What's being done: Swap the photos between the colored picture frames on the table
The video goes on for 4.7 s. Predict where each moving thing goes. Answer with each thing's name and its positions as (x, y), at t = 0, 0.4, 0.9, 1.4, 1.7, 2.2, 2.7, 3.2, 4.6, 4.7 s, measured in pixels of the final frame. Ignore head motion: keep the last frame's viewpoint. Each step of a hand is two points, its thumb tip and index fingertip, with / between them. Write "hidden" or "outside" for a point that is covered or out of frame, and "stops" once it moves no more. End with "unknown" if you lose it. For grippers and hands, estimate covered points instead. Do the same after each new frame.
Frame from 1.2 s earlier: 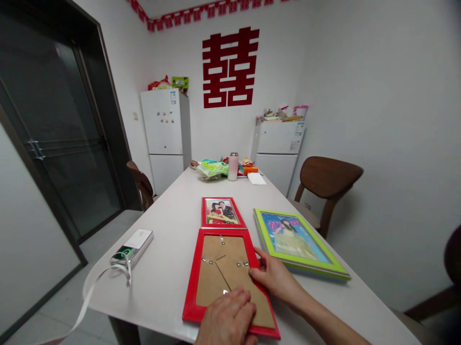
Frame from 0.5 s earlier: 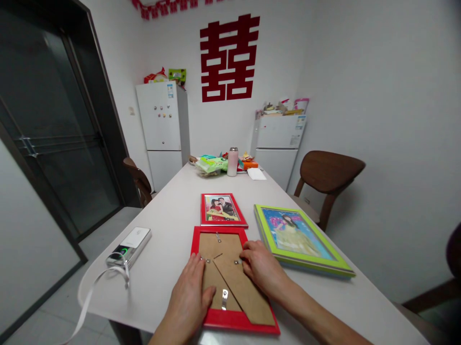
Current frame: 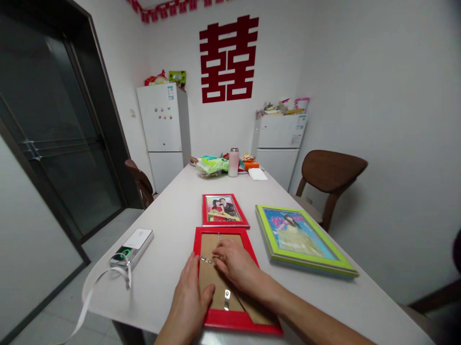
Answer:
larger red picture frame: (229, 274) (229, 274) (229, 274) (229, 274) (229, 274) (229, 274) (229, 274) (229, 274) (246, 277) (246, 278)
larger brown backing board with stand: (228, 274) (228, 274) (228, 274) (228, 274) (228, 274) (234, 273) (194, 260) (179, 266) (171, 268) (171, 268)
left hand: (207, 285)/(199, 256) (206, 286)/(199, 255) (209, 283)/(201, 255) (208, 283)/(201, 254) (209, 283)/(202, 255) (214, 287)/(204, 258) (179, 256)/(184, 258) (164, 262)/(161, 256) (282, 340)/(254, 267) (266, 323)/(255, 268)
right hand: (217, 258)/(215, 260) (209, 251)/(211, 255) (221, 242)/(220, 241) (238, 298)/(222, 290) (228, 296)/(225, 297) (240, 278)/(228, 262) (233, 264)/(227, 252) (259, 270)/(256, 250) (257, 254)/(257, 231) (257, 254)/(257, 230)

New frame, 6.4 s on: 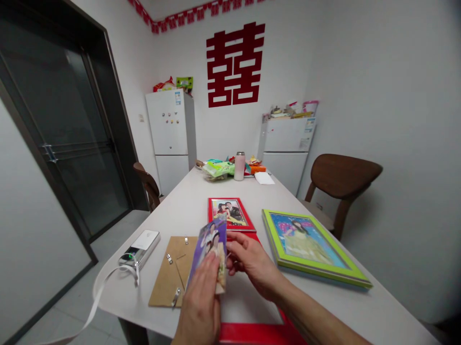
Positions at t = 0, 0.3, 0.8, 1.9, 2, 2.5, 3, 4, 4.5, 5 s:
larger brown backing board with stand: (180, 270) (180, 270) (180, 270) (179, 278) (179, 278) (176, 285) (179, 291) (244, 274) (250, 271) (253, 272)
purple wedding photo: (210, 253) (229, 261) (249, 274) (240, 281) (241, 282) (241, 282) (241, 282) hidden hidden hidden
left hand: (212, 294)/(218, 260) (215, 267)/(212, 249) (190, 309)/(199, 273) (171, 270)/(179, 259) (172, 272)/(181, 261) (164, 337)/(169, 286) (152, 332)/(168, 301) (240, 331)/(236, 286) (237, 330)/(229, 285) (235, 323)/(227, 284)
right hand: (226, 245)/(219, 236) (246, 252)/(237, 245) (262, 255)/(253, 237) (220, 289)/(213, 266) (199, 321)/(194, 285) outside/(185, 314) (212, 326)/(195, 297) (261, 267)/(248, 261) (267, 262)/(260, 251) (270, 260)/(264, 248)

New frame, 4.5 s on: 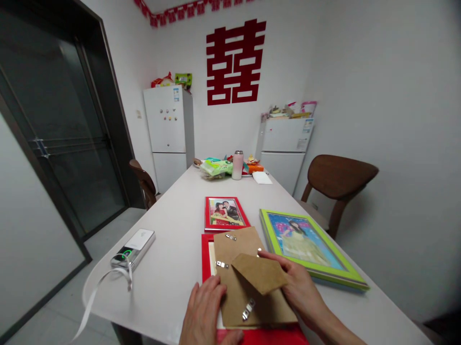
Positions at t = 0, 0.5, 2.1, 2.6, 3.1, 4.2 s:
larger brown backing board with stand: (248, 273) (251, 274) (237, 279) (235, 277) stops
left hand: (234, 333)/(226, 287) (232, 326)/(224, 286) (234, 317)/(230, 293) (226, 336)/(221, 316) (227, 340)/(217, 320) (229, 340)/(218, 319)
right hand: (266, 263)/(258, 252) (269, 261)/(262, 249) (253, 284)/(251, 258) (259, 290)/(246, 273) (248, 266)/(248, 273) (239, 338)/(229, 321)

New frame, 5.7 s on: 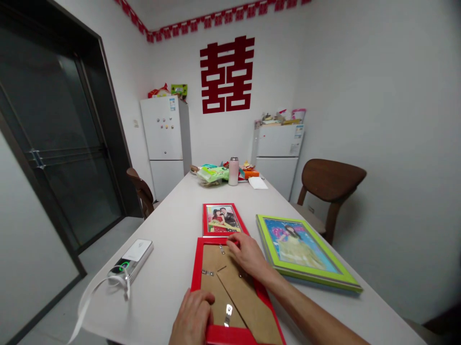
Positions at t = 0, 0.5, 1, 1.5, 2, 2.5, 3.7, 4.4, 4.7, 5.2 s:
larger red picture frame: (229, 289) (261, 243) (306, 233) (297, 239) (300, 242) stops
larger brown backing board with stand: (229, 287) (247, 251) hidden hidden hidden hidden hidden hidden hidden hidden
purple wedding photo: hidden hidden (302, 232) (293, 237) (300, 241) stops
smaller red picture frame: (223, 219) (223, 219) (223, 219) (225, 219) (224, 274) (220, 276) (222, 271) (226, 273) stops
photo of couple in red dress and dark suit: (223, 218) (223, 218) (223, 218) (225, 218) (223, 274) (219, 275) hidden hidden hidden hidden
right hand: (231, 240)/(230, 241) (264, 259)/(251, 258) (319, 228)/(314, 226) (296, 231)/(288, 221) (251, 259)/(242, 244) (257, 257)/(249, 242) (232, 296)/(222, 270) (237, 267)/(231, 263) (244, 261)/(241, 267) (222, 260)/(220, 262)

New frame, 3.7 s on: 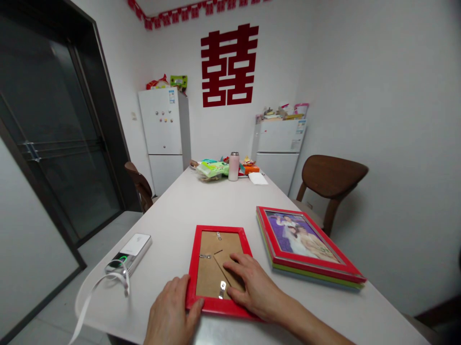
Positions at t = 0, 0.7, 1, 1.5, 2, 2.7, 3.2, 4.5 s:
smaller brown backing board with stand: (223, 265) (225, 266) (225, 266) (225, 266) (225, 266) (225, 265) (228, 257) (175, 271)
left hand: (197, 295)/(192, 276) (210, 296)/(206, 269) (210, 297)/(207, 270) (210, 298)/(205, 270) (209, 298)/(203, 266) (214, 300)/(201, 266) (212, 282)/(205, 258) (164, 277)/(161, 259)
right hand: (232, 290)/(222, 265) (237, 261)/(230, 258) (244, 255)/(240, 262) (222, 254)/(219, 257) (211, 241)/(213, 244) (224, 266)/(224, 252) (235, 266)/(228, 251) (259, 273)/(253, 256)

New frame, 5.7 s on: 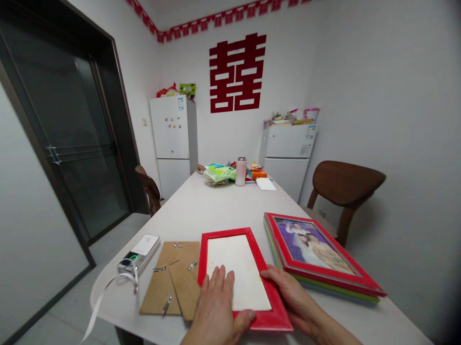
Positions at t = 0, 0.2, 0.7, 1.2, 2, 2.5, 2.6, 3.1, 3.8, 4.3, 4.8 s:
photo of couple in red dress and dark suit: (236, 272) (233, 265) (195, 258) (204, 271) (204, 269) (230, 262) (249, 271) (241, 264) (239, 270) (237, 273) (234, 273)
left hand: (251, 314)/(233, 272) (253, 311)/(234, 265) (190, 262)/(189, 251) (185, 272)/(180, 257) (193, 264)/(190, 261) (208, 260)/(209, 253) (223, 267)/(225, 259) (218, 271)/(220, 264) (222, 303)/(219, 275) (225, 308)/(223, 279) (203, 341)/(203, 286)
right hand: (260, 271)/(252, 268) (259, 266)/(252, 263) (261, 270)/(257, 246) (262, 282)/(255, 268) (227, 269)/(215, 257) (238, 248)/(226, 248) unknown

